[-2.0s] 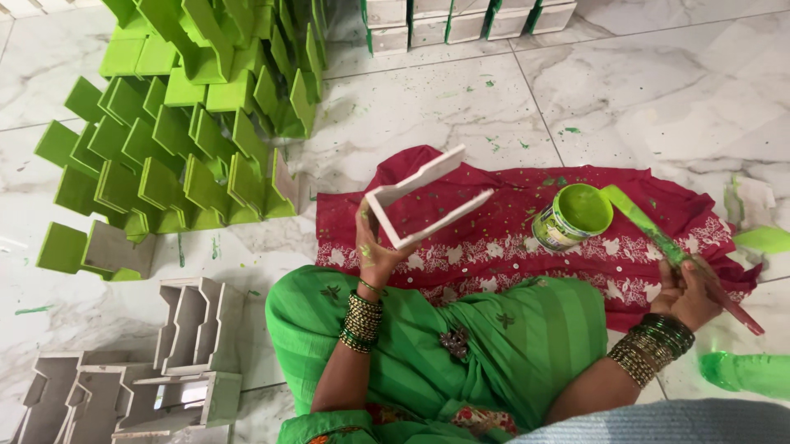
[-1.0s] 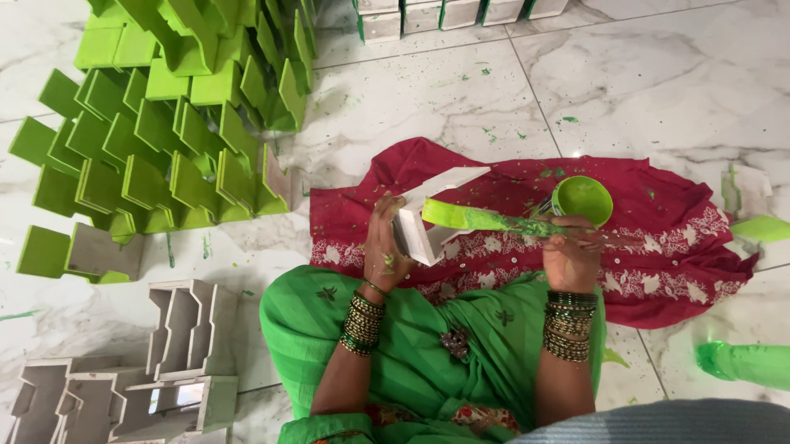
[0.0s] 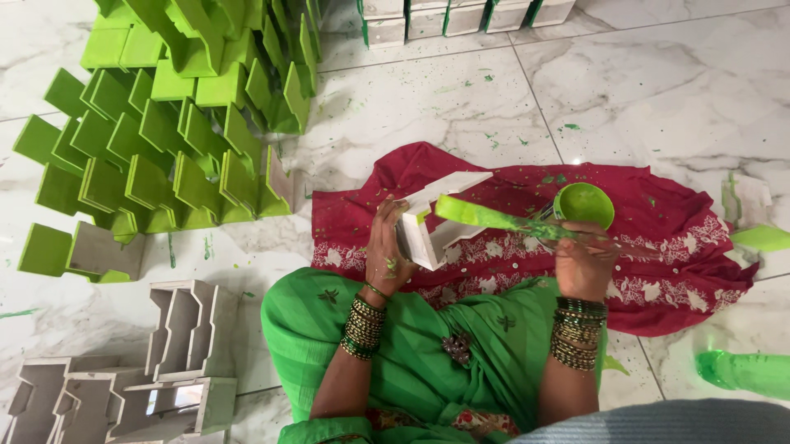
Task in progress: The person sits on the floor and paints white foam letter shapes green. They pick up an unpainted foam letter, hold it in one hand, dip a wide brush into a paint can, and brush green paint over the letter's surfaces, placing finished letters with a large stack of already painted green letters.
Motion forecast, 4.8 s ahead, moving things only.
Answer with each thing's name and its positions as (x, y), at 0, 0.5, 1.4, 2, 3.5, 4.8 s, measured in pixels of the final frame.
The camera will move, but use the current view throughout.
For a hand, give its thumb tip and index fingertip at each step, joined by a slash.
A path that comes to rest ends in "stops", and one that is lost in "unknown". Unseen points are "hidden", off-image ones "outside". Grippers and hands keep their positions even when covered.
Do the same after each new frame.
white U-shaped foam letter: (423, 202) (422, 198) (396, 189) (395, 190) (401, 189) (402, 188)
wide paintbrush with red handle: (538, 229) (543, 227) (498, 259) (506, 265) (498, 281) (511, 270)
left hand: (423, 250)/(405, 204) (429, 249)/(399, 202) (411, 231)/(370, 206) (405, 231)/(367, 205) (415, 235)/(372, 201) (427, 239)/(379, 203)
right hand: (564, 242)/(573, 225) (570, 238)/(578, 223) (514, 268)/(525, 256) (519, 273)/(531, 261) (492, 287)/(509, 276) (506, 273)/(525, 270)

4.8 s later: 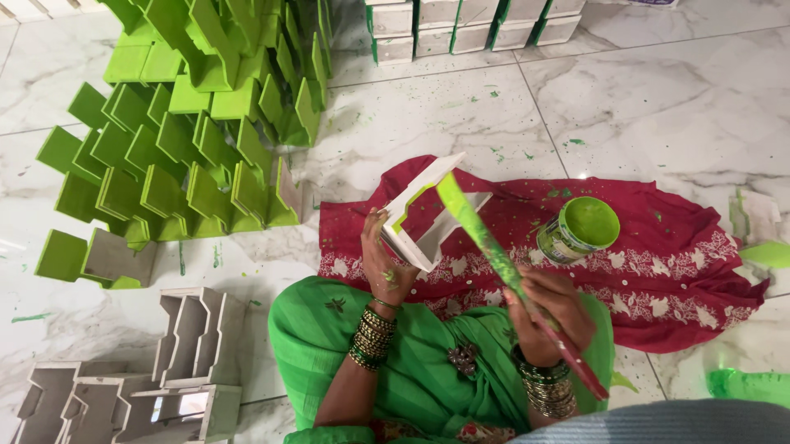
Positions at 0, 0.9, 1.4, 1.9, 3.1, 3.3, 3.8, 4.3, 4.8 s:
wide paintbrush with red handle: (513, 281) (532, 272) (543, 261) (559, 262) (530, 281) (515, 285) (538, 301) (547, 308) (538, 305)
left hand: (432, 250)/(385, 214) (433, 253)/(385, 215) (433, 257)/(387, 217) (431, 256)/(385, 217) (425, 248)/(379, 213) (424, 249)/(382, 214) (427, 250)/(382, 213) (417, 243)/(370, 211) (419, 243)/(371, 210)
right hand: (509, 284)/(528, 281) (535, 277)/(554, 269) (548, 270)/(568, 263) (553, 266)/(574, 261) (532, 288)/(548, 278) (512, 292)/(526, 282) (532, 301)/(546, 293) (533, 307)/(544, 297) (529, 302)/(539, 298)

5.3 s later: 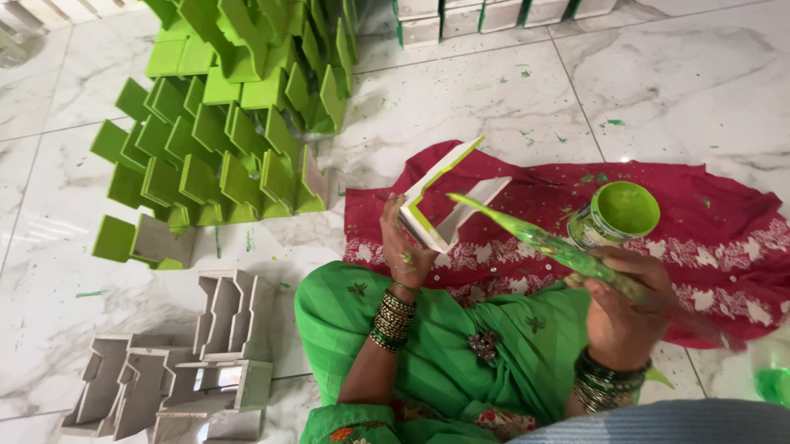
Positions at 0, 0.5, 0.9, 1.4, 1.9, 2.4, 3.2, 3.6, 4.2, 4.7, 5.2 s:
white U-shaped foam letter: (423, 184) (438, 191) (435, 189) (436, 189) (431, 189) (427, 187) (424, 187) stops
wide paintbrush with red handle: (592, 268) (570, 255) (590, 278) (589, 284) (584, 292) (591, 300) (576, 315) (574, 325) (563, 329) (569, 322) (583, 316)
right hand: (598, 281)/(614, 262) (574, 260)/(590, 245) (586, 279)/(603, 264) (574, 284)/(592, 275) (568, 290)/(586, 278) (567, 295)/(585, 285) (553, 309)/(575, 300) (546, 317)/(568, 310) (538, 323)/(560, 317) (543, 320)/(562, 311) (556, 313)/(574, 303)

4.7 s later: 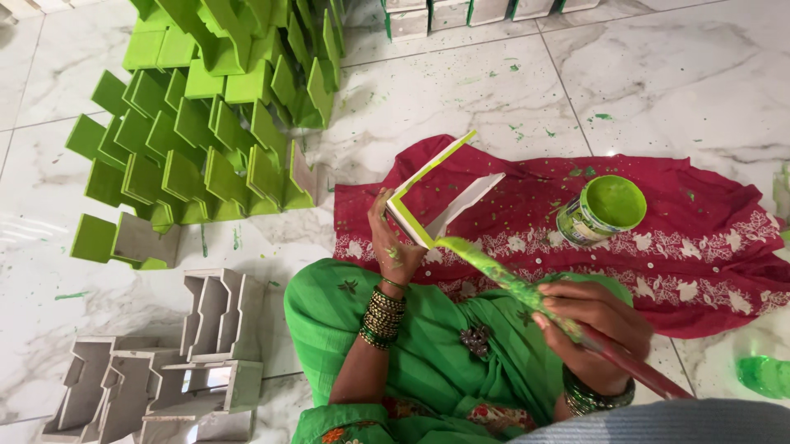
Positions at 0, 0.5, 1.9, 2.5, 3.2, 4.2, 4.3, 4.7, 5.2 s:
white U-shaped foam letter: (412, 180) (409, 180) (393, 184) (393, 187) (376, 198) (389, 207) (390, 206) (392, 199) (403, 194)
wide paintbrush with red handle: (558, 316) (572, 309) (564, 301) (542, 295) (683, 253) (643, 236) (649, 236) (703, 262) (728, 249)
left hand: (441, 227)/(389, 191) (438, 227)/(386, 190) (431, 227)/(370, 197) (432, 231)/(370, 200) (412, 245)/(345, 214) (418, 257)/(361, 220) (419, 255)/(362, 219) (423, 248)/(365, 212) (442, 243)/(383, 209)
right hand: (533, 314)/(552, 304) (545, 306)/(563, 297) (536, 299)/(553, 281) (522, 299)/(537, 281) (663, 246)/(684, 243) (625, 231)/(637, 230) (636, 233)/(652, 231) (695, 259)/(719, 259) (736, 257)/(762, 258)

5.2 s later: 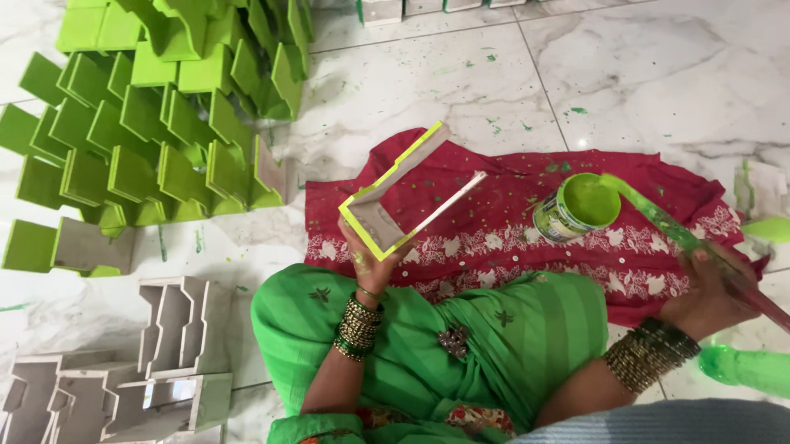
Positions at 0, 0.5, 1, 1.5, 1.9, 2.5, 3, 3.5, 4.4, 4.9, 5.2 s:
white U-shaped foam letter: (374, 192) (348, 186) (348, 187) (346, 186) (343, 187) (341, 182) (343, 181) (344, 179) stops
wide paintbrush with red handle: (694, 247) (554, 273) (532, 271) (521, 279) (517, 283) (519, 281) (504, 283) (491, 277) (502, 263) (499, 259) (522, 256)
left hand: (415, 243)/(353, 208) (402, 224)/(330, 206) (403, 224)/(332, 201) (398, 224)/(329, 204) (396, 223)/(327, 204) (396, 221)/(322, 201) (393, 217)/(321, 199) (393, 214)/(323, 197) stops
right hand: (701, 255)/(725, 255) (560, 290)/(585, 278) (531, 290)/(548, 270) (521, 299)/(534, 279) (512, 299)/(526, 279) (508, 293)/(514, 288) (492, 297)/(497, 288) (482, 296)/(478, 286) (490, 277)/(494, 268) (488, 270)/(497, 264) (505, 263)/(518, 257)

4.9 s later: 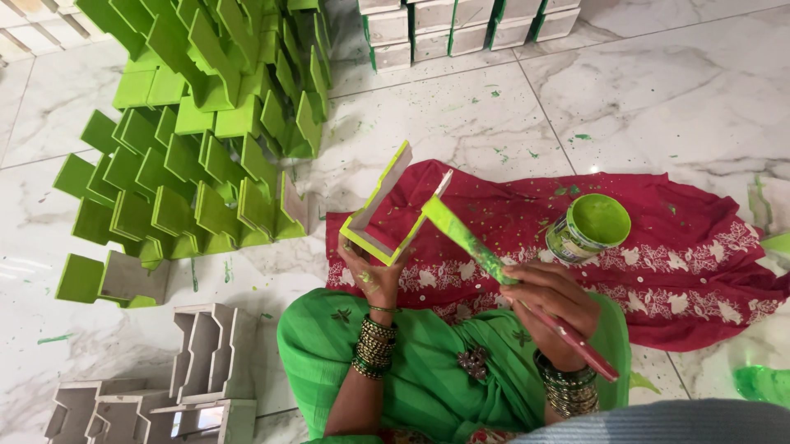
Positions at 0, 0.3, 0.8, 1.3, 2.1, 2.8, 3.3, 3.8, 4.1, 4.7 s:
white U-shaped foam letter: (367, 213) (367, 214) (370, 214) (372, 214) (371, 213) (400, 206) (399, 205) (404, 208) (397, 208) (392, 223)
wide paintbrush with red handle: (512, 282) (534, 278) (536, 271) (548, 262) (578, 268) (502, 296) (534, 310) (515, 287) (559, 287) (678, 267)
left hand: (412, 247)/(347, 229) (413, 247)/(347, 229) (415, 249)/(349, 230) (417, 252)/(353, 229) (417, 251)/(350, 227) (428, 252)/(378, 222) (427, 250)/(378, 221) (430, 253)/(381, 222) (424, 250)/(373, 221) (380, 258)/(361, 242)
right hand: (502, 293)/(510, 287) (519, 286)/(530, 280) (526, 279)/(538, 272) (537, 272)/(550, 263) (567, 273)/(585, 264) (497, 308)/(512, 293) (525, 319)/(541, 304) (510, 296)/(526, 281) (566, 304)/(589, 285) (658, 261)/(689, 259)

